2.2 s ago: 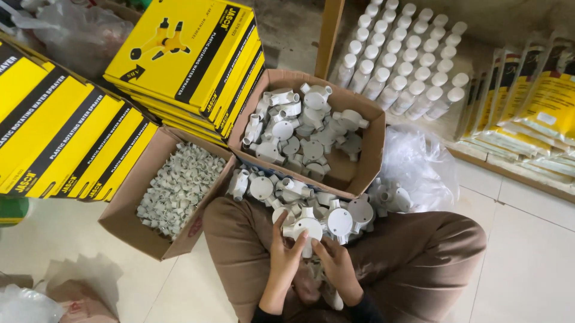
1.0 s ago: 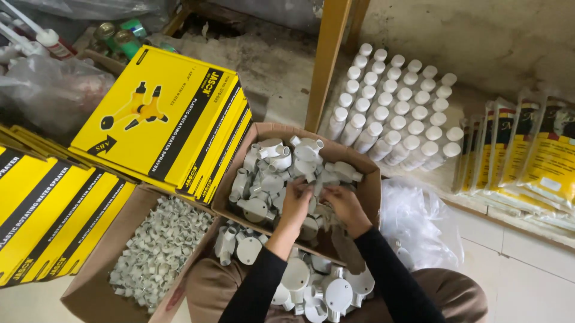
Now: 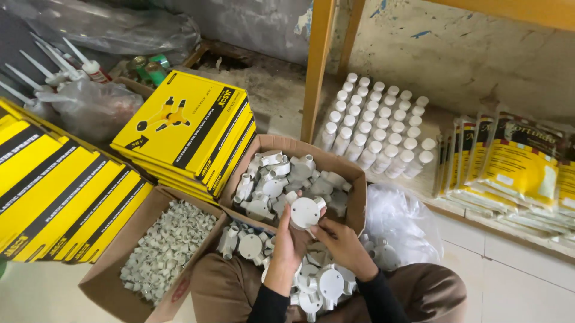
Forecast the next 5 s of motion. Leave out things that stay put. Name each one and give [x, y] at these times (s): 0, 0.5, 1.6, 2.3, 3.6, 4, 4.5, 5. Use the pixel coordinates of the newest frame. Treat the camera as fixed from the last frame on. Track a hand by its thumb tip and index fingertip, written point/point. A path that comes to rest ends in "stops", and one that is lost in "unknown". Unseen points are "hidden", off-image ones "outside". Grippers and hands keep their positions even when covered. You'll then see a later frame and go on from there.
white round conduit junction box: [305, 213] [322, 292] [303, 302] [211, 257] [246, 261] [278, 259] [288, 263] [315, 270]
grey-brown cleaning rag: [342, 263] [346, 287] [332, 296] [228, 263] [267, 245] [310, 270] [324, 261] [340, 260]
left hand: [285, 204]/[300, 192] [307, 296]/[321, 259] [283, 313]/[302, 281] [181, 276]/[210, 242] [223, 266]/[247, 240] [250, 267]/[269, 239] [262, 270]/[283, 244] [289, 278]/[305, 251]
right hand: [313, 228]/[316, 234] [360, 308]/[363, 281] [326, 310]/[326, 281] [220, 285]/[212, 269] [262, 255]/[257, 237] [308, 272]/[305, 253] [321, 258]/[320, 241] [332, 259]/[333, 240]

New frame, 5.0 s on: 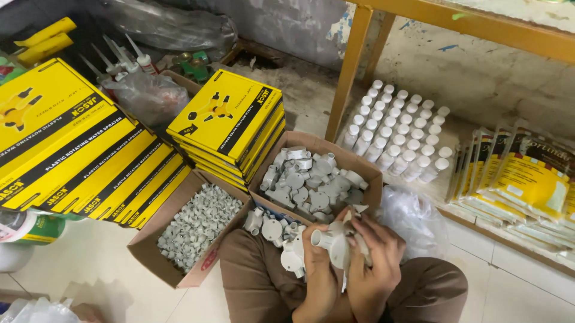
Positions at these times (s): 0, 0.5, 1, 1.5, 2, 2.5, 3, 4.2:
white round conduit junction box: [335, 245] [328, 244] [334, 239] [326, 252] [337, 257] [347, 264] [327, 247] [330, 238]
grey-brown cleaning rag: [357, 238] [345, 241] [339, 258] [355, 254] [364, 264] [362, 286] [356, 264] [321, 278]
left hand: [315, 248]/[328, 231] [315, 244]/[331, 234] [308, 238]/[326, 229] [296, 253]/[312, 238] [319, 265]/[321, 243] [350, 277]/[340, 265] [314, 236]/[315, 222] [324, 246]/[323, 224]
right hand: [351, 237]/[353, 222] [336, 255]/[331, 244] [327, 267]/[323, 257] [350, 254]/[358, 235] [341, 279]/[363, 246] [360, 249]/[355, 233] [334, 268]/[354, 241] [319, 282]/[323, 256]

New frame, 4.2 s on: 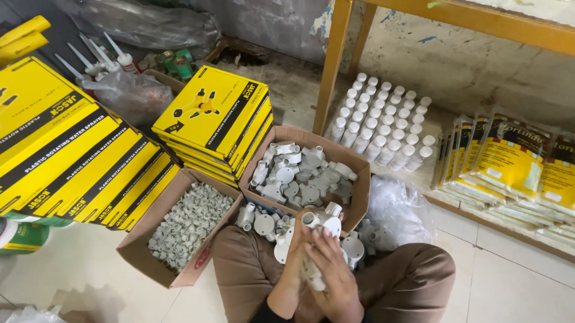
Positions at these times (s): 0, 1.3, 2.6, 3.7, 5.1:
white round conduit junction box: [321, 229] [315, 233] [312, 252] [322, 247] [325, 244]
grey-brown cleaning rag: [314, 267] [357, 254] [335, 273] [341, 274] [347, 269]
left hand: [315, 236]/[314, 215] [291, 233]/[305, 217] [294, 254]/[305, 238] [301, 243]/[319, 233] [303, 236]/[322, 233]
right hand: [311, 271]/[314, 245] [345, 254]/[355, 239] [322, 275]/[328, 248] [334, 275]/[328, 256] [337, 263]/[331, 252]

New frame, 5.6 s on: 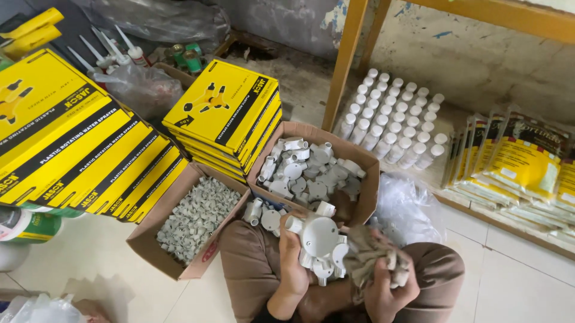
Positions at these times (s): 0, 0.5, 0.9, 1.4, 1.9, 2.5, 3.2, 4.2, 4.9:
white round conduit junction box: [318, 235] [323, 231] [325, 242] [328, 242] [333, 235] [345, 249] [343, 232] [339, 230] [322, 227]
grey-brown cleaning rag: [373, 258] [333, 270] [354, 251] [376, 268] [349, 290] [351, 287] [339, 274] [364, 239] [347, 260]
left hand: [290, 233]/[305, 217] [301, 233]/[303, 218] [319, 233]/[320, 221] [314, 239]/[333, 217] [315, 233]/[321, 204] [326, 262]/[344, 217] [323, 236]/[331, 212] [318, 230]/[324, 209] [312, 227]/[319, 206]
right hand: [377, 262]/[379, 249] [324, 275]/[320, 252] [343, 256]/[349, 228] [397, 291]/[391, 263] [363, 287]/[348, 262] [360, 306]/[346, 260] [358, 291]/[340, 254] [358, 247]/[371, 221] [343, 254]/[354, 228]

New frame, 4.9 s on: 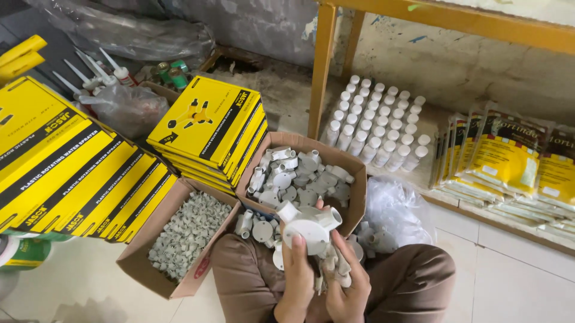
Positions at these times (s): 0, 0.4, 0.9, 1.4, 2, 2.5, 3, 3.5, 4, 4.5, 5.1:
white round conduit junction box: [307, 232] [309, 228] [301, 245] [306, 266] [297, 264] [300, 258] [312, 246] [315, 272] [319, 250] [316, 259] [316, 259]
grey-brown cleaning rag: [332, 265] [349, 251] [316, 272] [332, 267] [320, 272] [323, 279] [331, 267] [343, 294] [354, 275] [355, 219] [343, 191]
left hand: [296, 233]/[304, 211] [299, 231]/[297, 203] [291, 230]/[307, 208] [299, 248]/[319, 217] [295, 245]/[313, 220] [291, 251]/[316, 232] [302, 244]/[298, 223] [314, 278]/[302, 262] [305, 250]/[301, 240] [316, 202]/[318, 197] [333, 179]/[329, 177]
right hand: [328, 258]/[338, 232] [341, 251]/[340, 228] [320, 272]/[314, 243] [334, 258]/[337, 228] [323, 260]/[317, 234] [316, 266]/[316, 252] [332, 266]/[333, 248] [337, 286]/[338, 274] [350, 261]/[350, 261] [357, 206]/[353, 198] [332, 195]/[345, 180]

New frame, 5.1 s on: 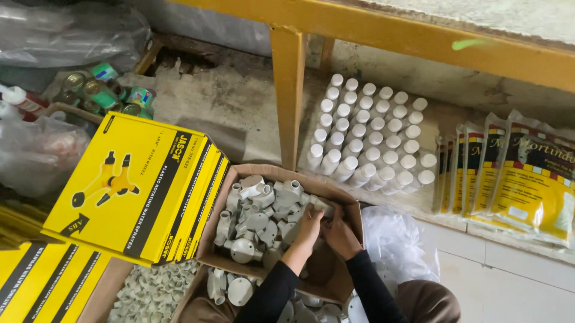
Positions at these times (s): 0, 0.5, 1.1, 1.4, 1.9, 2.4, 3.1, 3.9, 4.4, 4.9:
white round conduit junction box: [320, 208] [336, 252] outside outside outside outside outside outside outside outside
grey-brown cleaning rag: [333, 218] [347, 284] outside outside outside outside outside outside outside outside
left hand: [321, 211]/[315, 203] [317, 251]/[330, 219] outside outside outside outside outside outside outside outside
right hand: [320, 224]/[335, 203] [336, 286]/[344, 252] outside outside outside outside outside outside outside outside

